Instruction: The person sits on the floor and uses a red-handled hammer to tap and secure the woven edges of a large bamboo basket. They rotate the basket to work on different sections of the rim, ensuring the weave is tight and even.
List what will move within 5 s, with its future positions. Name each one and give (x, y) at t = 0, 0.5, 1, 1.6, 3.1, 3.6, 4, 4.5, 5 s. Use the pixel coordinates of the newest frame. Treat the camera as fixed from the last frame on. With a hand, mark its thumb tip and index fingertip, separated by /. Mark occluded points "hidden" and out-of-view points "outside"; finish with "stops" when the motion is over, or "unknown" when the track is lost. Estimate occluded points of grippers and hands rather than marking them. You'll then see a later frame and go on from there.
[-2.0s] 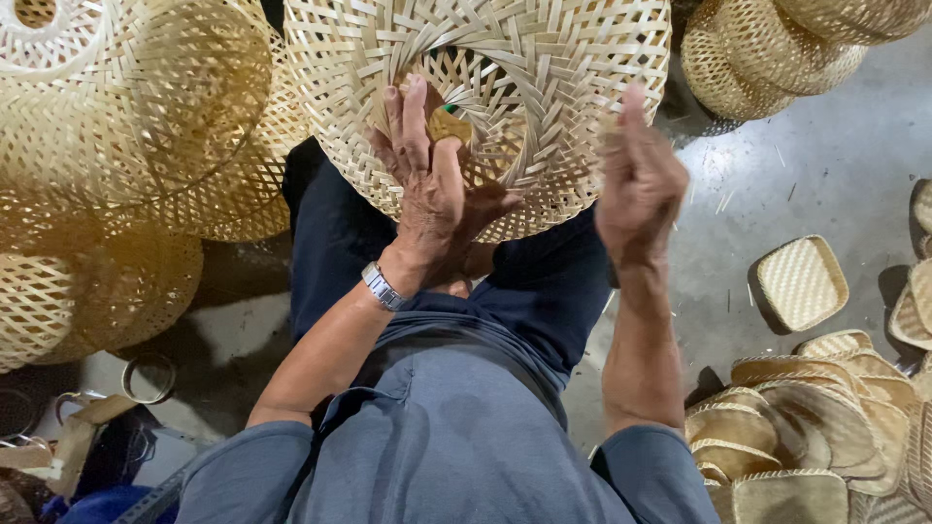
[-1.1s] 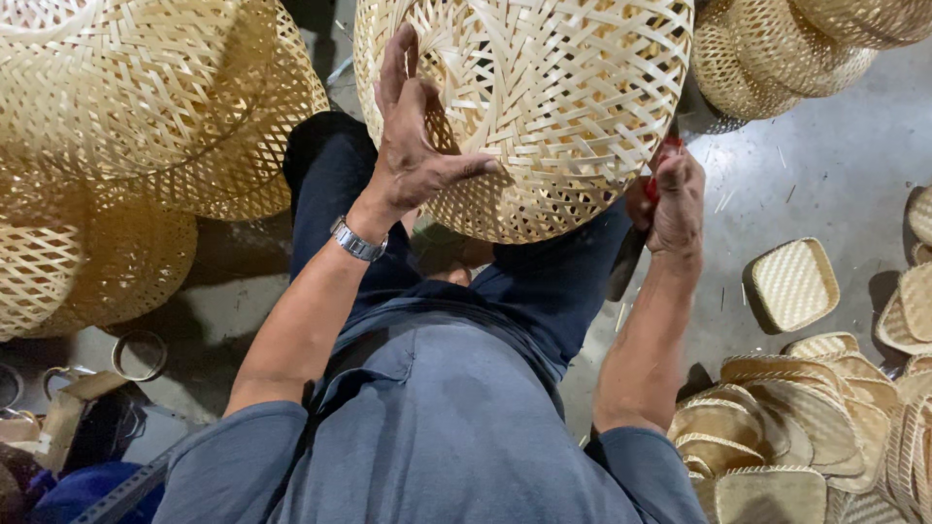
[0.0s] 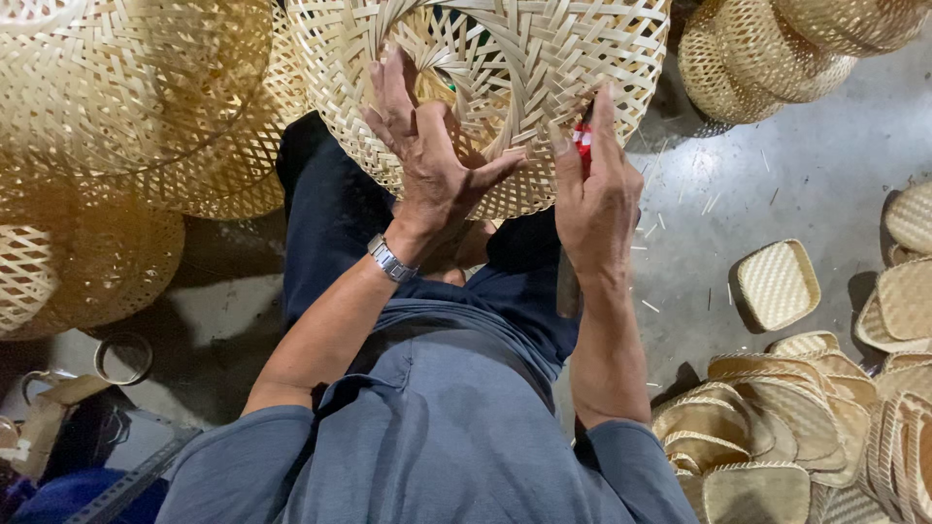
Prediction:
large round woven bamboo basket: (481, 82) (492, 86) (515, 96) (522, 91) (525, 108) (528, 99) (534, 80) (531, 71) (540, 68)
red-handled blade tool: (577, 196) (663, 232) (630, 254) (628, 252) (533, 263) (527, 262) (523, 259) (522, 266) (530, 279)
left hand: (522, 153)/(449, 119) (514, 140)/(445, 115) (496, 129)/(449, 96) (488, 135)/(438, 91) (534, 95)/(475, 15) (533, 107)/(480, 66) (536, 129)/(480, 44) (534, 127)/(472, 61) (433, 80)/(459, 67)
right hand: (561, 135)/(609, 89) (762, 141)/(790, 114) (702, 164)/(757, 145) (670, 173)/(663, 144) (569, 187)/(521, 205) (566, 191)/(521, 206) (547, 190)/(507, 208) (542, 198)/(520, 207) (546, 215)/(534, 227)

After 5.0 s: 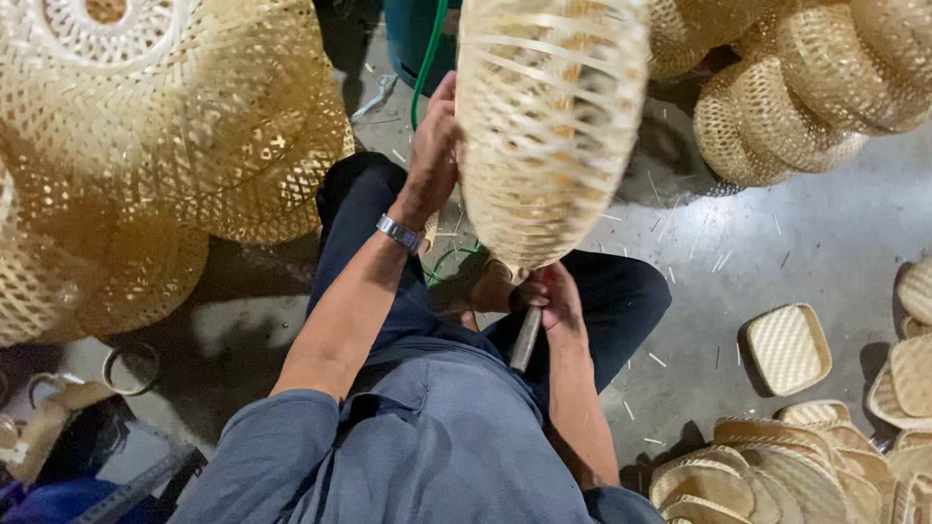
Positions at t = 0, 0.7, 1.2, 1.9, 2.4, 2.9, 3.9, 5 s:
large round woven bamboo basket: (550, 116) (466, 135) (504, 132) (524, 141) (520, 137) (511, 155) (537, 173) (547, 160)
red-handled blade tool: (532, 313) (568, 290) (564, 281) (574, 271) (567, 285) (578, 278) (604, 263) (617, 260)
left hand: (452, 120)/(476, 110) (389, 146)/(437, 135) (408, 144)/(442, 126) (400, 150)/(401, 93) (330, 133)/(352, 115) (344, 123)/(368, 100) (440, 118)/(439, 84) (572, 102)/(572, 108)
right hand: (550, 252)/(538, 263) (596, 236)/(573, 237) (591, 234)/(576, 237) (603, 225)/(587, 222) (622, 238)/(603, 243) (612, 249)/(590, 248) (629, 232)/(605, 224) (616, 228)/(666, 197)

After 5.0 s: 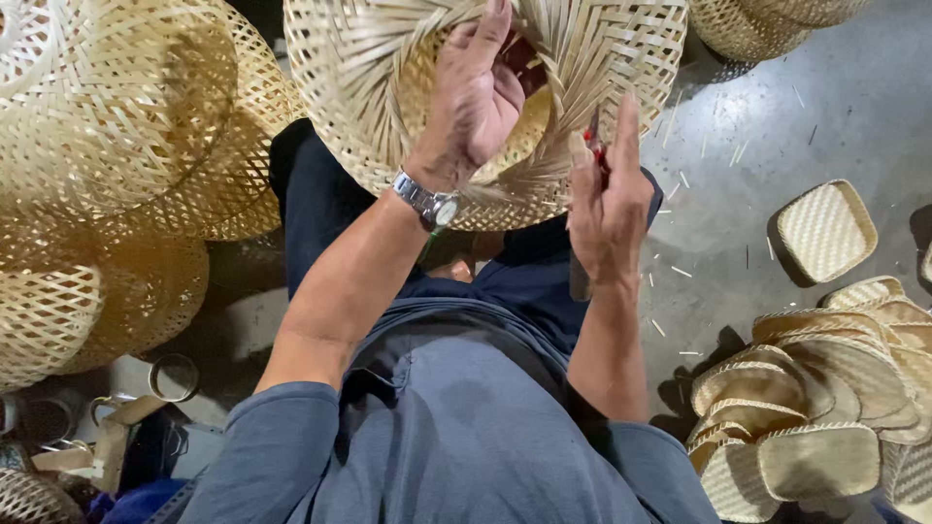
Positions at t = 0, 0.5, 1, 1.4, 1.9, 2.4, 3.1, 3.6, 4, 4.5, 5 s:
large round woven bamboo basket: (486, 87) (480, 88) (475, 100) (470, 104) (471, 108) (464, 105) (473, 103) (477, 104) (484, 95) (526, 89) (512, 95)
red-handled blade tool: (588, 182) (570, 153) (575, 231) (615, 239) (566, 175) (551, 158) (639, 263) (555, 170) (622, 237) (632, 233) (634, 202)
left hand: (496, 10)/(498, 17) (495, 42)/(516, 47) (480, 47)/(499, 65) (442, 16)/(466, 27) (460, 14)/(479, 20) (464, 20)/(480, 31) (451, 9)/(472, 7) (470, 6)/(487, 4) (468, 5)/(473, 12) outside/(487, 13) (493, 8)/(487, 14)
right hand: (579, 148)/(630, 98) (557, 128)/(608, 75) (590, 113)/(613, 66) (629, 151)/(678, 101) (549, 155)/(595, 94) (544, 153)/(561, 93) (682, 141)/(712, 102) (545, 166)/(568, 109) (658, 149)/(690, 108) (665, 158)/(686, 123) (608, 165)/(638, 131)

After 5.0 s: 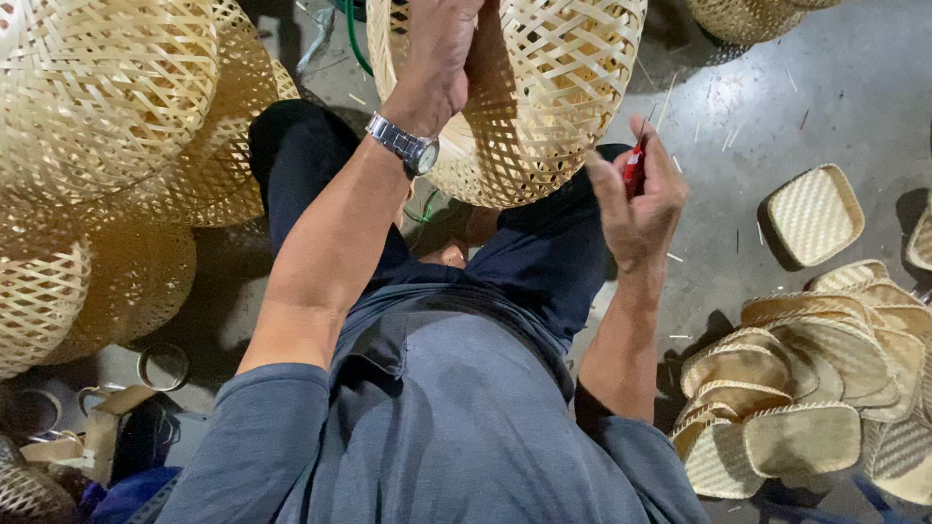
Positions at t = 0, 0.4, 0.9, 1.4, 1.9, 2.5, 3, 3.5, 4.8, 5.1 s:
large round woven bamboo basket: (507, 80) (500, 97) (498, 110) (510, 106) (525, 60) (523, 51) (491, 57) (472, 66) (480, 85) (493, 87)
red-handled blade tool: (629, 189) (611, 177) (585, 179) (653, 189) (587, 209) (552, 224) (524, 239) (629, 164) (656, 150) (644, 157)
left hand: outside (494, 6)/(491, 17) (503, 21)/(506, 29) (469, 5)/(477, 25) outside outside outside outside outside/(487, 2) outside
right hand: (603, 151)/(634, 116) (577, 147)/(604, 127) (563, 167)/(582, 138) (630, 145)/(650, 117) (628, 135)/(595, 139) (576, 154)/(543, 161) (531, 178)/(515, 180) (578, 138)/(607, 99) (617, 109)/(637, 95) (576, 149)/(615, 103)

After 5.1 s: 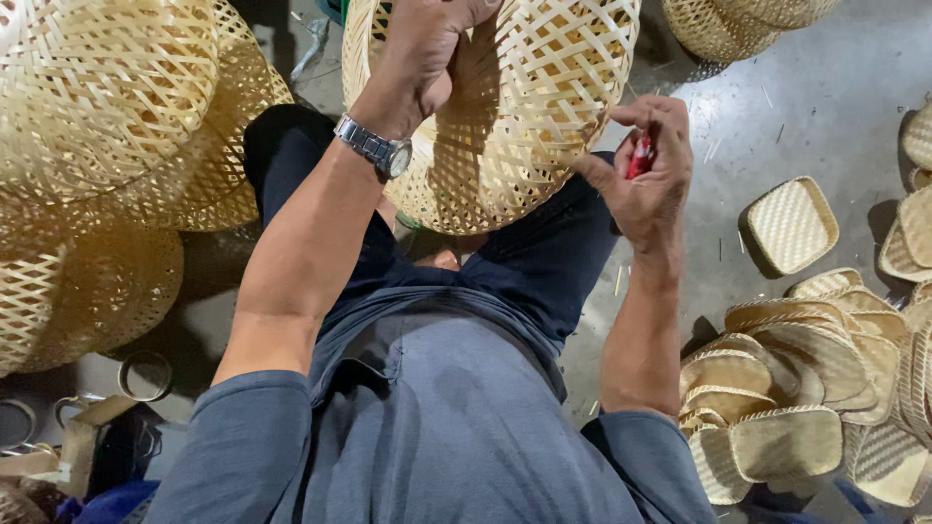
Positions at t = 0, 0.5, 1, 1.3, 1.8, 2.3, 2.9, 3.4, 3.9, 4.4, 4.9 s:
large round woven bamboo basket: (491, 96) (484, 94) (481, 63) (473, 68) (460, 61) (494, 38) (464, 46) (468, 28) (445, 25) (445, 52) (462, 67)
red-handled blade tool: (639, 167) (609, 168) (585, 202) (553, 214) (507, 241) (530, 224) (524, 226) (520, 227) (515, 226) (569, 194) (572, 138)
left hand: (490, 2)/(489, 2) (495, 12)/outside outside/(458, 17) outside/(442, 7) outside (430, 7)/outside outside outside outside (433, 3)/(439, 6) (454, 12)/(452, 22)
right hand: (573, 159)/(611, 114) (546, 172)/(583, 136) (614, 126)/(585, 120) (580, 140)/(543, 145) (503, 191)/(491, 194) (556, 152)/(511, 162) (545, 160)/(504, 168) (534, 165)/(504, 176) (528, 169)/(502, 179) (561, 151)/(556, 148) (534, 113)/(555, 84)

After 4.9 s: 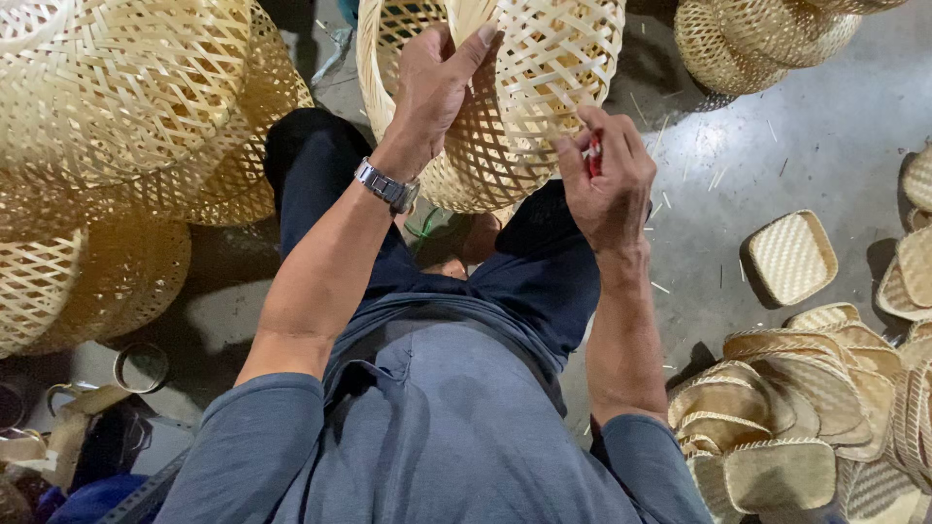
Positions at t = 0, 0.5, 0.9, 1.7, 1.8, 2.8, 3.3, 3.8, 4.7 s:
large round woven bamboo basket: (491, 87) (488, 96) (521, 80) (484, 54) (470, 42) (485, 72) (499, 88) (536, 73) (469, 31)
red-handled blade tool: (593, 163) (568, 167) (635, 192) (517, 246) (508, 256) (605, 206) (606, 159) (622, 201) (531, 243)
left hand: (489, 36)/(485, 44) (499, 49)/(484, 64) (485, 39)/(485, 45) (474, 1)/outside (473, 7)/outside (482, 14)/(481, 8) (494, 23)/(494, 22) (462, 10)/outside (508, 65)/(482, 42)
right hand: (558, 136)/(580, 111) (547, 150)/(566, 131) (613, 146)/(630, 125) (536, 188)/(511, 197) (509, 200)/(499, 207) (590, 171)/(593, 156) (538, 168)/(578, 118) (661, 132)/(641, 132) (549, 192)/(517, 202)

